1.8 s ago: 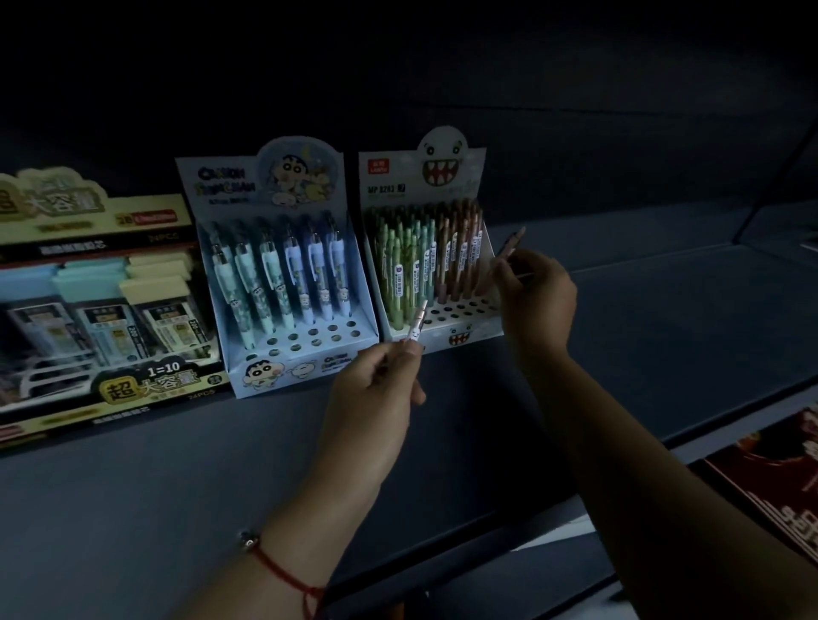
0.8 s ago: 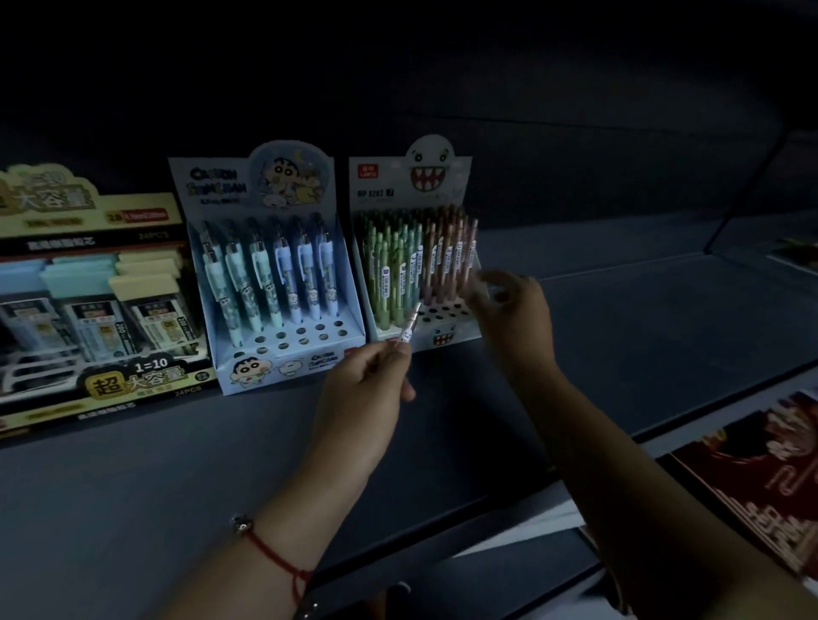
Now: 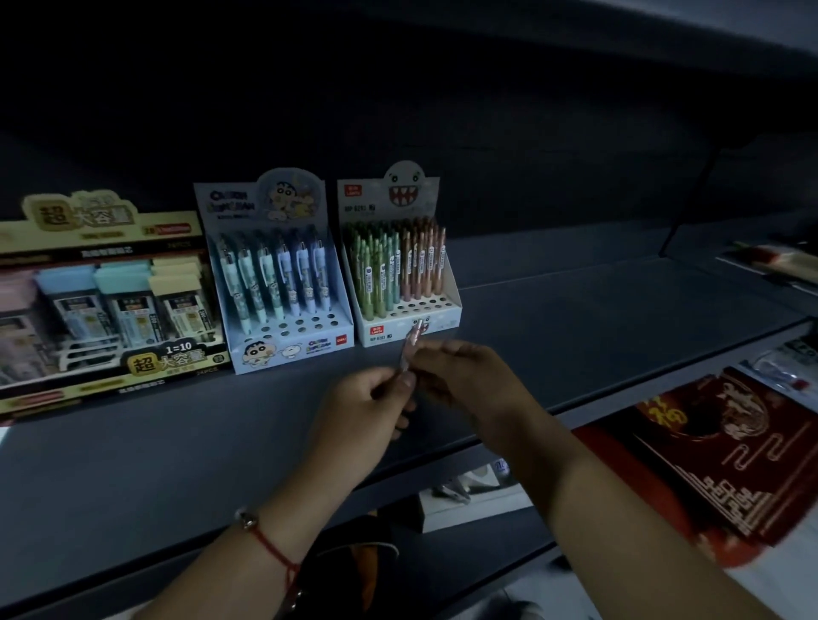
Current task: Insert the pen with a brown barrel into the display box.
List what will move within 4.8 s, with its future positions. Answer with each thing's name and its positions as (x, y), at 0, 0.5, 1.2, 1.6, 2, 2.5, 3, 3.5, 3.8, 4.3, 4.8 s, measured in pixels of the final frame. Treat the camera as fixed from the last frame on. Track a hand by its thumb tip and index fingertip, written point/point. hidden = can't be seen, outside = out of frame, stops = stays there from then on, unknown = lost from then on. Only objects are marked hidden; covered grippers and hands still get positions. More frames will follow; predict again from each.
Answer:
brown barrel pen: (409, 350) (444, 307) (459, 268) (443, 261) stops
left hand: (409, 370)/(422, 383) (412, 369)/(407, 327) (434, 370)/(419, 308) (420, 364)/(403, 305) (401, 364)/(388, 308) (366, 358)/(350, 304) (309, 368)/(297, 323) (311, 363)/(301, 319) (306, 356)/(301, 320) (308, 355)/(309, 328) (203, 381)/(188, 324)
right hand: (402, 351)/(397, 364) (459, 286)/(449, 287) (469, 260)/(466, 256) (446, 251)/(442, 245) (437, 260)/(431, 264) (431, 303)/(427, 288) (354, 362)/(357, 324) (347, 365)/(359, 319) (357, 356)/(371, 313) (360, 362)/(374, 309) (334, 367)/(343, 307)

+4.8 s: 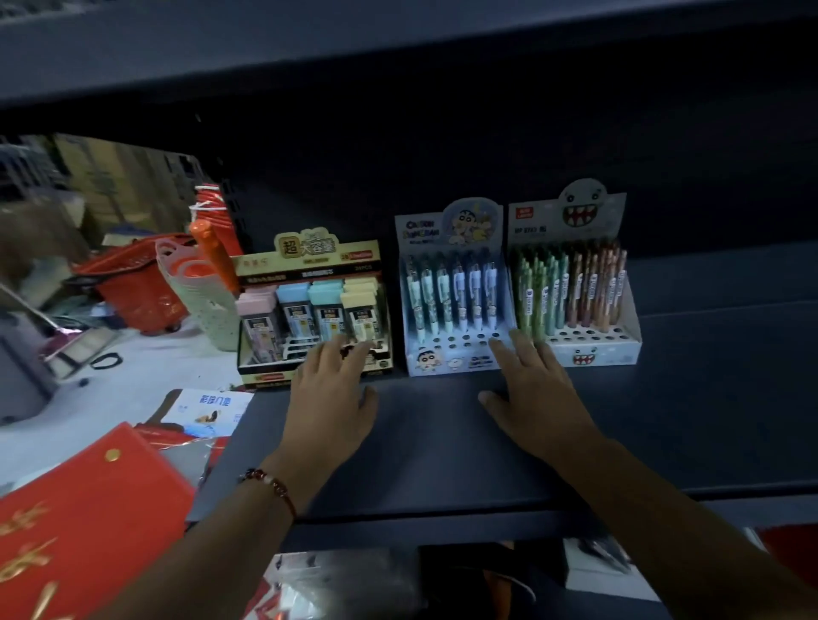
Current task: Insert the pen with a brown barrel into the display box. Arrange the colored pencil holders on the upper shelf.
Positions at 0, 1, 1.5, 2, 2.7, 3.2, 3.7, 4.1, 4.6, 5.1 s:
left hand: (371, 381)/(364, 332) (371, 380)/(356, 332) (373, 381)/(337, 343) (411, 383)/(388, 348) (339, 374)/(310, 340) (363, 436)/(351, 381) outside/(3, 43) outside outside outside
right hand: (480, 385)/(493, 328) (447, 380)/(462, 329) (495, 366)/(528, 332) (536, 365)/(581, 334) (440, 391)/(458, 339) (437, 422)/(457, 356) (46, 307)/(181, 69) outside outside outside

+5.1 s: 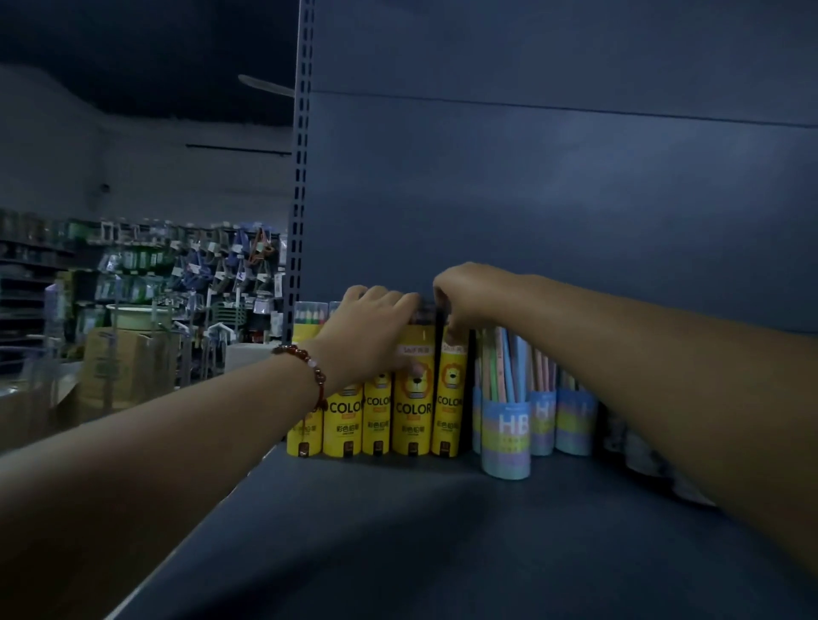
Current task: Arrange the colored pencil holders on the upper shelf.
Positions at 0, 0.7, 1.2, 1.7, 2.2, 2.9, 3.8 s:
clear HB pencil tube with blue pencils: (506, 399) (502, 392) (501, 391) (513, 391) (516, 392) (520, 377) (520, 377)
clear HB pencil tube with yellow-green pencils: (576, 399) (576, 399) (576, 399) (584, 384) (583, 383) (589, 377) (589, 377)
blue-capped marker bottle: (716, 441) (716, 441) (716, 441) (716, 441) (716, 441) (716, 441) (741, 442)
left hand: (429, 369)/(420, 299) (497, 375)/(480, 280) (530, 397)/(497, 362) (543, 397)/(513, 366) (547, 403)/(514, 362) (709, 427)/(646, 354) (689, 440)/(676, 459)
right hand: (444, 343)/(447, 312) (497, 351)/(494, 300) (547, 321)/(537, 279) (573, 344)/(586, 311) (573, 345)/(581, 306) (688, 374)/(683, 314) (729, 452)/(725, 408)

